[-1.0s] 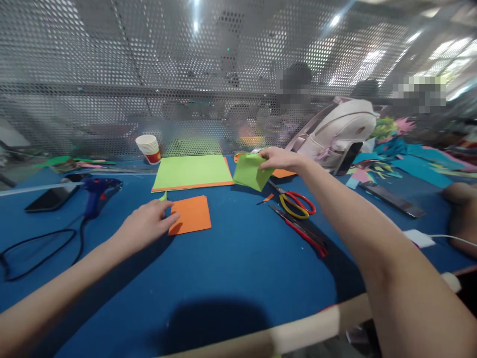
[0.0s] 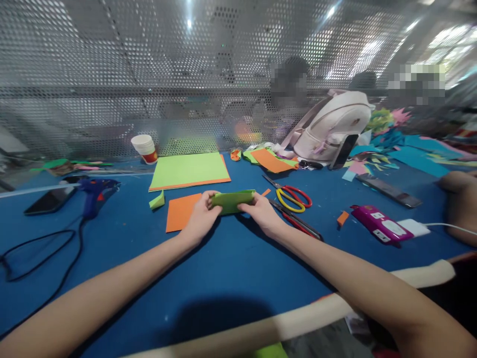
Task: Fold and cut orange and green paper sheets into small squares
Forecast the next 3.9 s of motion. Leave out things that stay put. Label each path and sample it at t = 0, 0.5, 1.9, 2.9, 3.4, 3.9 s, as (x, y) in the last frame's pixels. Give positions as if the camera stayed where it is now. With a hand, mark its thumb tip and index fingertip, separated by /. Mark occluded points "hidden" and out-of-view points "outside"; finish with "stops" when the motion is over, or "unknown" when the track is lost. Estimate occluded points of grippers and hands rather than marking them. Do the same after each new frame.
stack of small green paper squares: (233, 202) (232, 202) (230, 209) (245, 174) (238, 177) (238, 177)
left hand: (222, 207)/(222, 197) (223, 196)/(223, 198) (219, 216)/(223, 205) (196, 211)/(197, 208) (147, 181)/(148, 178) (158, 169)/(155, 171)
right hand: (237, 206)/(237, 198) (240, 197)/(242, 197) (241, 210)/(239, 206) (251, 170)/(254, 167) (245, 175)/(248, 168) (220, 188)/(220, 183)

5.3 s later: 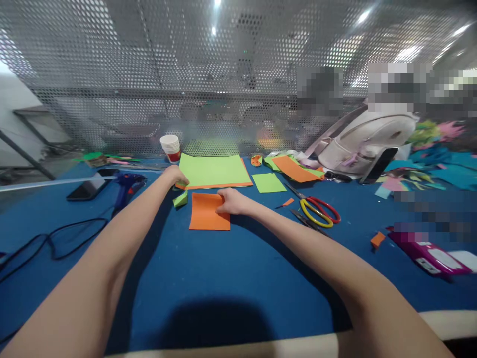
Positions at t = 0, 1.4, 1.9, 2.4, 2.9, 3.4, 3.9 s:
stack of small orange paper squares: (210, 212) (209, 217) (209, 216) (222, 211) (227, 205) (230, 203) (233, 201)
large green paper sheet: hidden (212, 173) (206, 172) (199, 171) (191, 169) stops
stack of large orange paper sheets: hidden (217, 188) (211, 187) (202, 186) (190, 184) stops
long orange paper offcut: (294, 169) (294, 169) (294, 169) (294, 169) (294, 169) (285, 162) (287, 158)
right hand: (214, 210)/(215, 203) (213, 207)/(215, 202) (213, 207)/(214, 201) (221, 202)/(222, 197) (233, 194)/(228, 193) (284, 173)/(287, 166) (281, 168)/(283, 162)

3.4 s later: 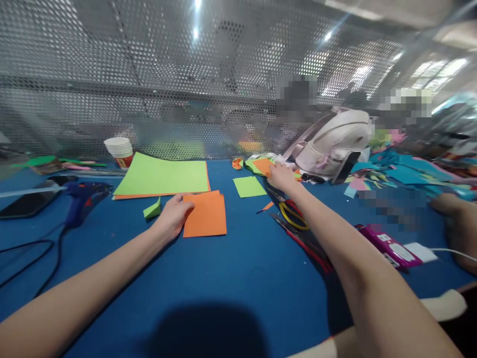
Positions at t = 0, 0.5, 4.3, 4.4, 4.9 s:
stack of small orange paper squares: (205, 214) (206, 215) (255, 175) (255, 178) (253, 183)
long orange paper offcut: (265, 166) (267, 161) (295, 180) stops
left hand: (196, 206)/(194, 198) (199, 206)/(195, 198) (217, 188)/(214, 177) (210, 192)/(209, 181) (177, 202)/(175, 193)

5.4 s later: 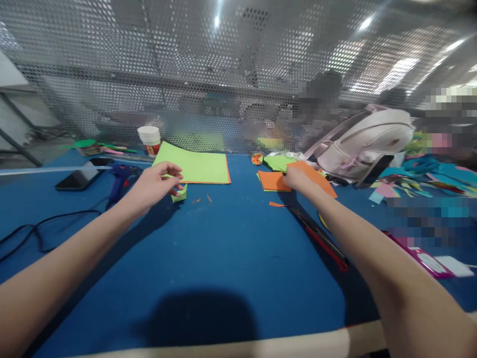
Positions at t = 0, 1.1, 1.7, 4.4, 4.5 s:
large green paper sheet: (194, 165) (189, 164) (188, 163) (209, 223) (210, 224)
small folded green paper piece: (179, 195) (158, 187) hidden (155, 187) (155, 187)
small orange paper strip: (276, 204) (276, 204) (276, 204) (311, 208) hidden
left hand: (182, 180)/(181, 173) (152, 195)/(161, 187) (178, 197)/(183, 194) (173, 222)/(176, 202) unknown
right hand: (279, 179)/(283, 174) (219, 185)/(220, 178) (218, 182)/(221, 175) (311, 201)/(303, 199) (324, 199)/(313, 197)

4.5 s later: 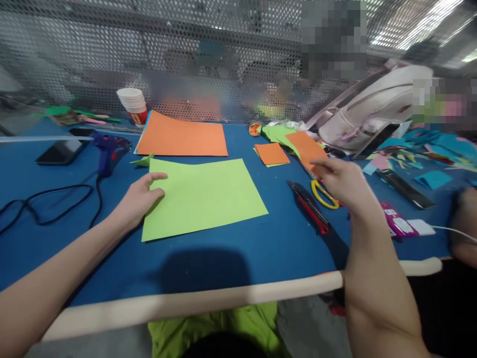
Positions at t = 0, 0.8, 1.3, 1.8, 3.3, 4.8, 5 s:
large green paper sheet: (203, 195) (209, 198) (213, 211) (214, 204) (240, 200) (241, 201) (234, 206)
right hand: (317, 169)/(307, 167) (309, 202)/(302, 202) (257, 257)/(245, 225) (270, 195)/(269, 182) (254, 213)/(274, 226) (258, 206)/(261, 212) (258, 208)/(259, 212)

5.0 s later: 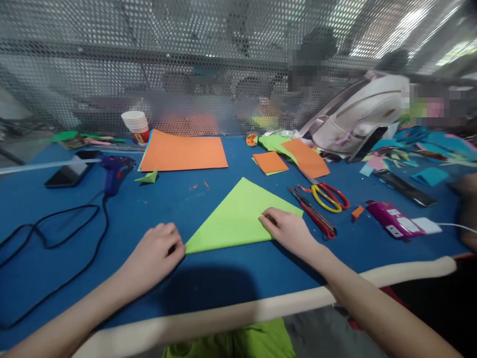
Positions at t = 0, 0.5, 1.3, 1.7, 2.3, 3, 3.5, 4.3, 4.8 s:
large green paper sheet: (239, 217) (243, 220) (238, 220) (237, 219) (239, 219) (239, 230) (254, 250) (260, 211) (263, 214)
left hand: (184, 242)/(178, 256) (187, 279)/(186, 292) (181, 294)/(191, 286) (182, 293)/(192, 277) (186, 279)/(195, 267) (216, 198)/(219, 195) (233, 187)/(234, 186) (224, 179)/(219, 180) (215, 187)/(216, 186)
right hand: (263, 217)/(264, 221) (263, 218)/(264, 221) (261, 216)/(263, 219) (261, 214)/(263, 218) (262, 215)/(263, 218) (289, 234)/(286, 244) (305, 235)/(294, 245) (306, 188)/(297, 179) (274, 185)/(284, 190)

